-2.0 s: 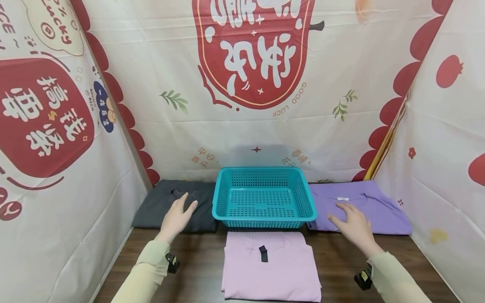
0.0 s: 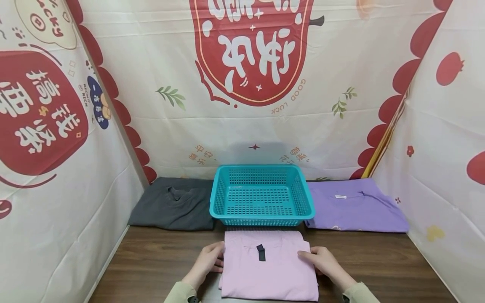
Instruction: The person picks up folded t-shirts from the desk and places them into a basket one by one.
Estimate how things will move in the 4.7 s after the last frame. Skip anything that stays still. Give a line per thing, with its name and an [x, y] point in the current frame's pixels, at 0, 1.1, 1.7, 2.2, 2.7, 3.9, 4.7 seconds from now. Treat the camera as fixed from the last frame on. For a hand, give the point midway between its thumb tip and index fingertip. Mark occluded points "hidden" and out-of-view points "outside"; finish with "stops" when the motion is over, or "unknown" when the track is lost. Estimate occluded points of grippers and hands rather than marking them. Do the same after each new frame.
pink folded t-shirt: [269, 265] [269, 265] [269, 266] [268, 265] [270, 264] [269, 239] [266, 210]
left hand: [232, 244] [246, 249] [240, 254] [239, 253] [238, 250] [235, 228] [237, 202]
right hand: [309, 257] [307, 253] [305, 255] [306, 256] [310, 254] [312, 232] [305, 205]

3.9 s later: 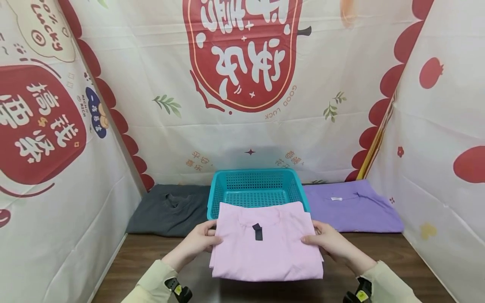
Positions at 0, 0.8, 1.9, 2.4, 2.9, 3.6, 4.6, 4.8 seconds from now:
pink folded t-shirt: [266, 242] [263, 213] [262, 191] [261, 195] [260, 199] [259, 201] [259, 204] [259, 205]
left hand: [232, 231] [233, 205] [238, 184] [240, 186] [242, 191] [243, 194] [240, 198] [240, 198]
right hand: [308, 233] [301, 207] [297, 183] [292, 186] [290, 193] [288, 197] stops

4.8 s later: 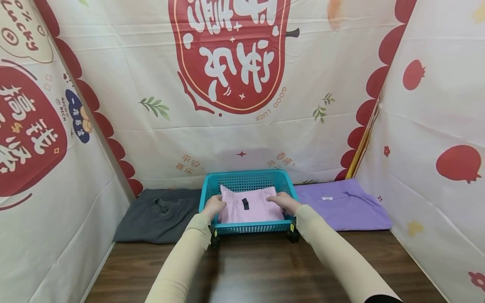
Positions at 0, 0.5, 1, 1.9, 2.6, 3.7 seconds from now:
left hand: [231, 200] [231, 203] [214, 189] [138, 220] [140, 230] [137, 248]
right hand: [280, 198] [278, 198] [250, 195] [213, 238] [210, 237] [207, 253]

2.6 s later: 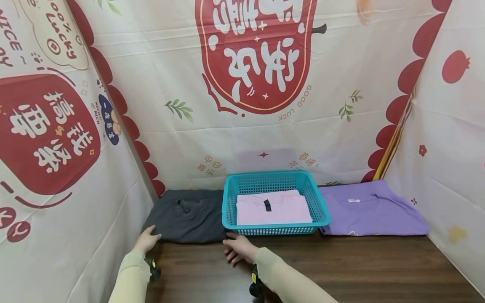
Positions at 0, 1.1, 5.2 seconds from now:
dark gray folded t-shirt: [187, 216] [186, 224] [202, 283]
left hand: [165, 229] [162, 247] unknown
right hand: [233, 238] [230, 254] [259, 283]

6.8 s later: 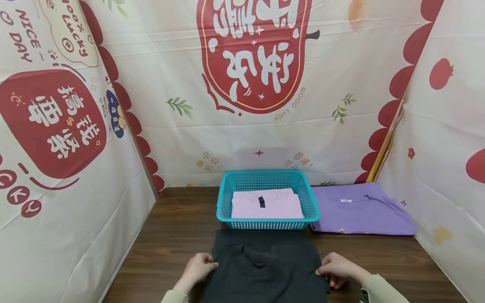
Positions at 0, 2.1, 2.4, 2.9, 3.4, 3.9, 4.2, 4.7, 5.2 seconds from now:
dark gray folded t-shirt: [265, 271] [274, 269] [276, 270] [276, 267] [275, 259] [272, 242] [271, 223] [269, 200] [268, 191]
left hand: [223, 266] [238, 260] [239, 260] [236, 258] [231, 247] [229, 225] [229, 208] [232, 187] [234, 178]
right hand: [329, 274] [322, 263] [323, 263] [327, 260] unknown

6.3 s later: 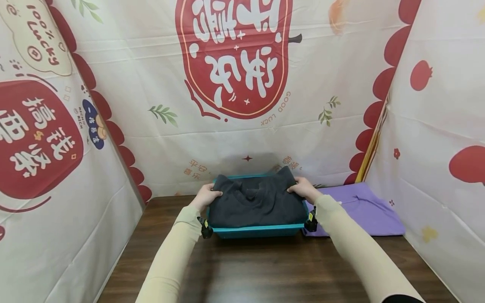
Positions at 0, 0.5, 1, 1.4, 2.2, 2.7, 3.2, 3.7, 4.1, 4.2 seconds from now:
left hand: [230, 190] [228, 193] [231, 197] [229, 198] [244, 209] [245, 216] [281, 205] [336, 236] [336, 243] [334, 244]
right hand: [296, 186] [295, 189] [293, 193] [294, 195] [287, 194] [286, 198] [336, 210] [400, 231] [404, 235] [404, 233]

